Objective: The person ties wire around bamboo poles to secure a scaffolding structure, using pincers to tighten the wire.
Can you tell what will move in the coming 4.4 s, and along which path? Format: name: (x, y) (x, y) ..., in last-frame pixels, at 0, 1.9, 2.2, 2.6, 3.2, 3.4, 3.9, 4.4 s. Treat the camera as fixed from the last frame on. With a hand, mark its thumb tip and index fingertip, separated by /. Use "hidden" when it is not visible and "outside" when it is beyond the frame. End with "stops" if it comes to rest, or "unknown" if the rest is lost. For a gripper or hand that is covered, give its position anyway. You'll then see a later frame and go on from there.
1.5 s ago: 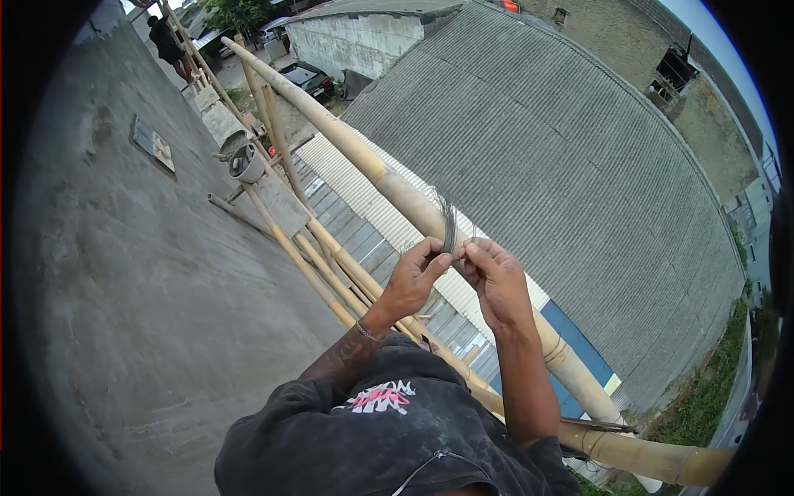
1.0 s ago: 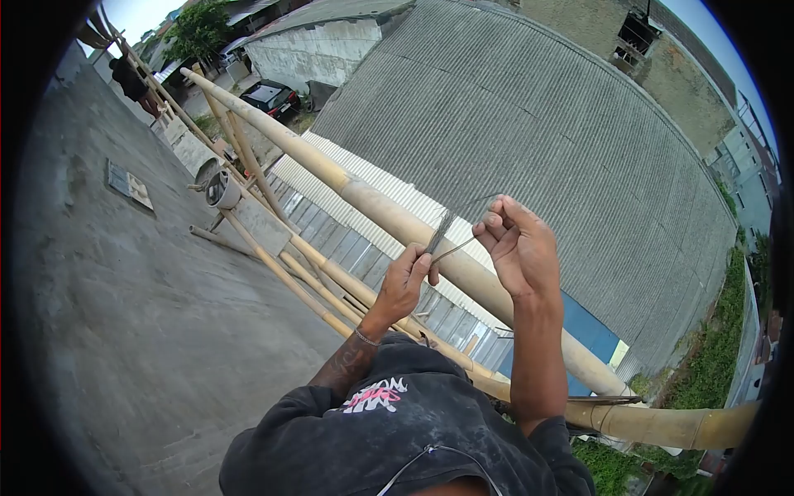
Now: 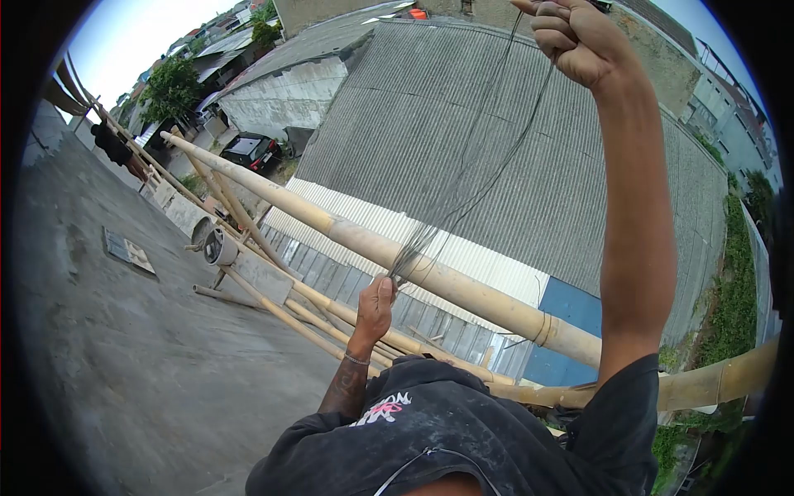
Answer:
bundle of dark tie wire: (401, 263) (337, 224) (338, 227) (339, 230) (337, 234) stops
thin length of tie wire: (527, 124) (665, 135) (666, 244) (629, 372) (634, 129) hidden hidden hidden
left hand: (386, 280)/(392, 294) (344, 221)/(341, 217) unknown

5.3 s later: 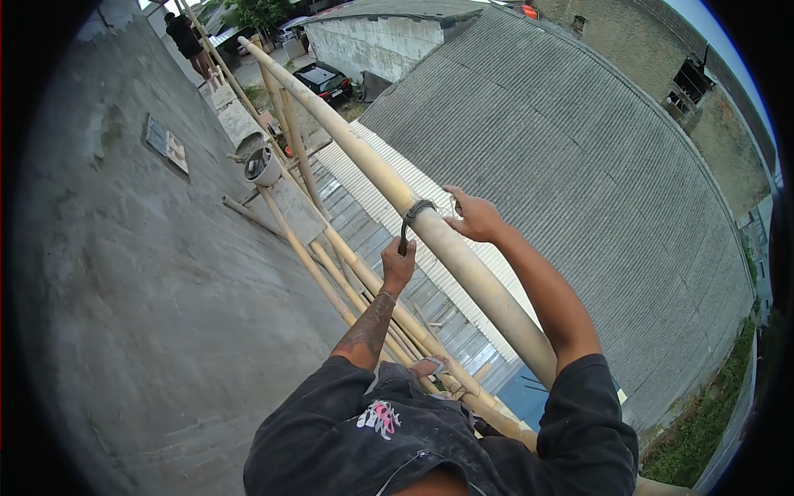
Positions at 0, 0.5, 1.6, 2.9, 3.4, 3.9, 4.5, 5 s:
thin length of tie wire: hidden (611, 168) (679, 287) (378, 280) (224, 371) (235, 331) (276, 311) (339, 300)
left hand: (412, 242)/(407, 250) (408, 266)/(384, 244) (461, 237)/(454, 220) (132, 147)/(147, 140) (61, 195)/(62, 201) (38, 201)/(41, 219) (52, 217)/(68, 213) (153, 185)/(163, 192)
right hand: (446, 217)/(448, 194) (623, 163)/(614, 171) (689, 280)/(687, 289) (459, 350)/(456, 308) (381, 424)/(347, 402) (391, 378)/(387, 371) (414, 361)/(426, 367) (456, 373)/(463, 377)

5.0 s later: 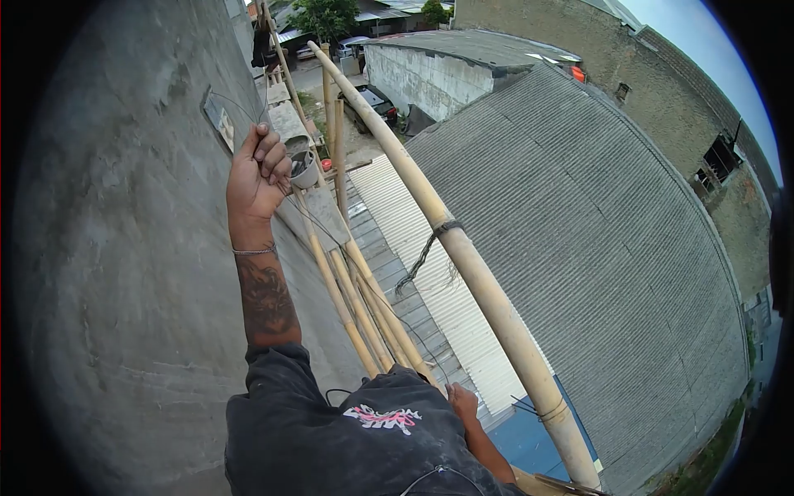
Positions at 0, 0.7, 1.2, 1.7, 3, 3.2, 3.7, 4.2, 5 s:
thin length of tie wire: (366, 275) (416, 307) (477, 349) (514, 424) (581, 469) (583, 465) (582, 460) (579, 457) (577, 452)
left hand: (252, 125)/(262, 132) (354, 169)/(361, 187) (458, 237)/(461, 262) (551, 381)/(526, 395) (578, 469)/(573, 473) (581, 465)/(571, 468) (574, 457)/(573, 458) (569, 451)/(563, 448) (564, 452)/(562, 446)
right hand: (447, 385)/(452, 391) (464, 423)/(465, 428) (467, 438)/(468, 440) (525, 447)/(517, 457) (592, 474)/(591, 471) (592, 469)/(590, 466) (585, 465)/(589, 468) (575, 470)/(576, 479) (572, 464)/(576, 470)

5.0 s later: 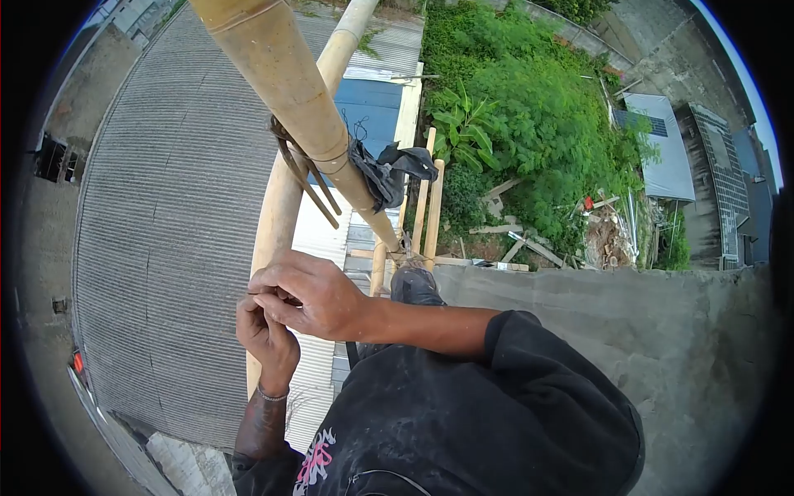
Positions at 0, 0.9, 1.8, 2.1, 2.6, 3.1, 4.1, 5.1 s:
thin length of tie wire: (253, 296) (257, 290) (265, 274) (277, 292) (261, 281) (269, 281) hidden hidden
left hand: (270, 299)/(271, 298) (272, 300)/(272, 300) (268, 288)/(274, 286) (272, 291)/(276, 288) (269, 298)/(272, 292) (274, 297)/(275, 294) (286, 315)/(283, 302) (280, 316)/(270, 307)
right hand: (263, 304)/(263, 288) (278, 291)/(275, 273) (266, 281)/(265, 269) (265, 277)/(267, 265) (269, 283)/(270, 272) (281, 285)/(279, 273) (295, 292)/(296, 283) (288, 289)/(295, 277)

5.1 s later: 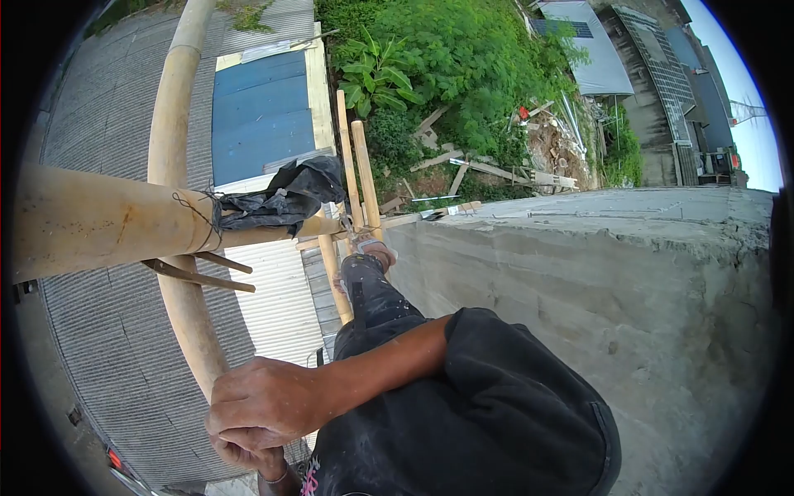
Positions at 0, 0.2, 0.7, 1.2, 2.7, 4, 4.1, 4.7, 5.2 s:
thin length of tie wire: hidden hidden (210, 431) (241, 436) (243, 494) outside outside outside outside
left hand: (241, 429)/(230, 415) (244, 432)/(220, 415) (222, 435)/(220, 431) (257, 475)/(253, 467) outside/(248, 489) outside outside outside outside/(280, 488)
right hand: (231, 441)/(228, 429) (232, 443)/(229, 429) (198, 430)/(197, 420) (243, 404)/(215, 395) outside/(237, 489) outside outside outside outside

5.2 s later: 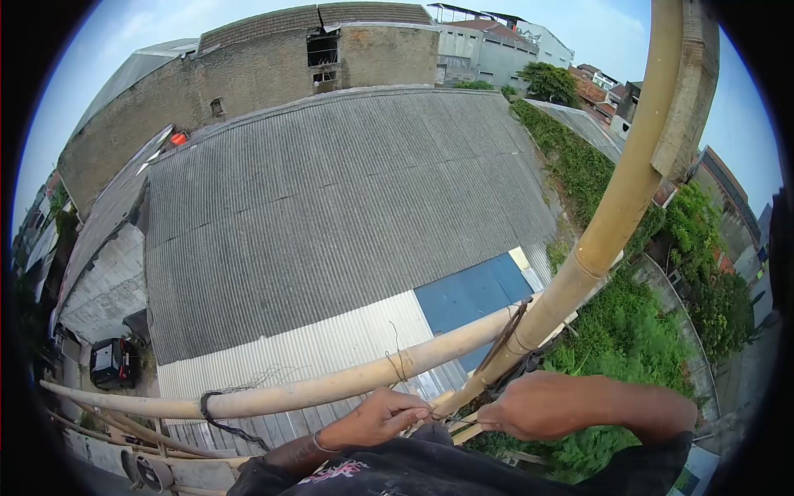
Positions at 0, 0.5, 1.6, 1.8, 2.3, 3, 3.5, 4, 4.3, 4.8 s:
thin length of tie wire: (453, 419) (436, 376) (531, 399) (518, 432) (532, 389) (524, 389) (528, 392) (524, 366) (536, 382) (547, 378)
left hand: (426, 412)/(427, 418) (413, 385)/(421, 401) (496, 426)/(504, 417) (490, 421)/(495, 413) (516, 399)/(512, 400) (499, 392)/(495, 399) (516, 403)/(506, 408) (495, 381)/(496, 392) (491, 390)/(489, 400) (485, 408)/(485, 406)
right hand: (499, 428)/(499, 422) (480, 389)/(469, 367) (566, 406)/(568, 407) (554, 443)/(551, 442) (559, 394)/(558, 388) (556, 388)/(553, 380) (551, 404)/(545, 394) (564, 375)/(556, 361) (594, 380)/(591, 378) (606, 376)/(604, 381)

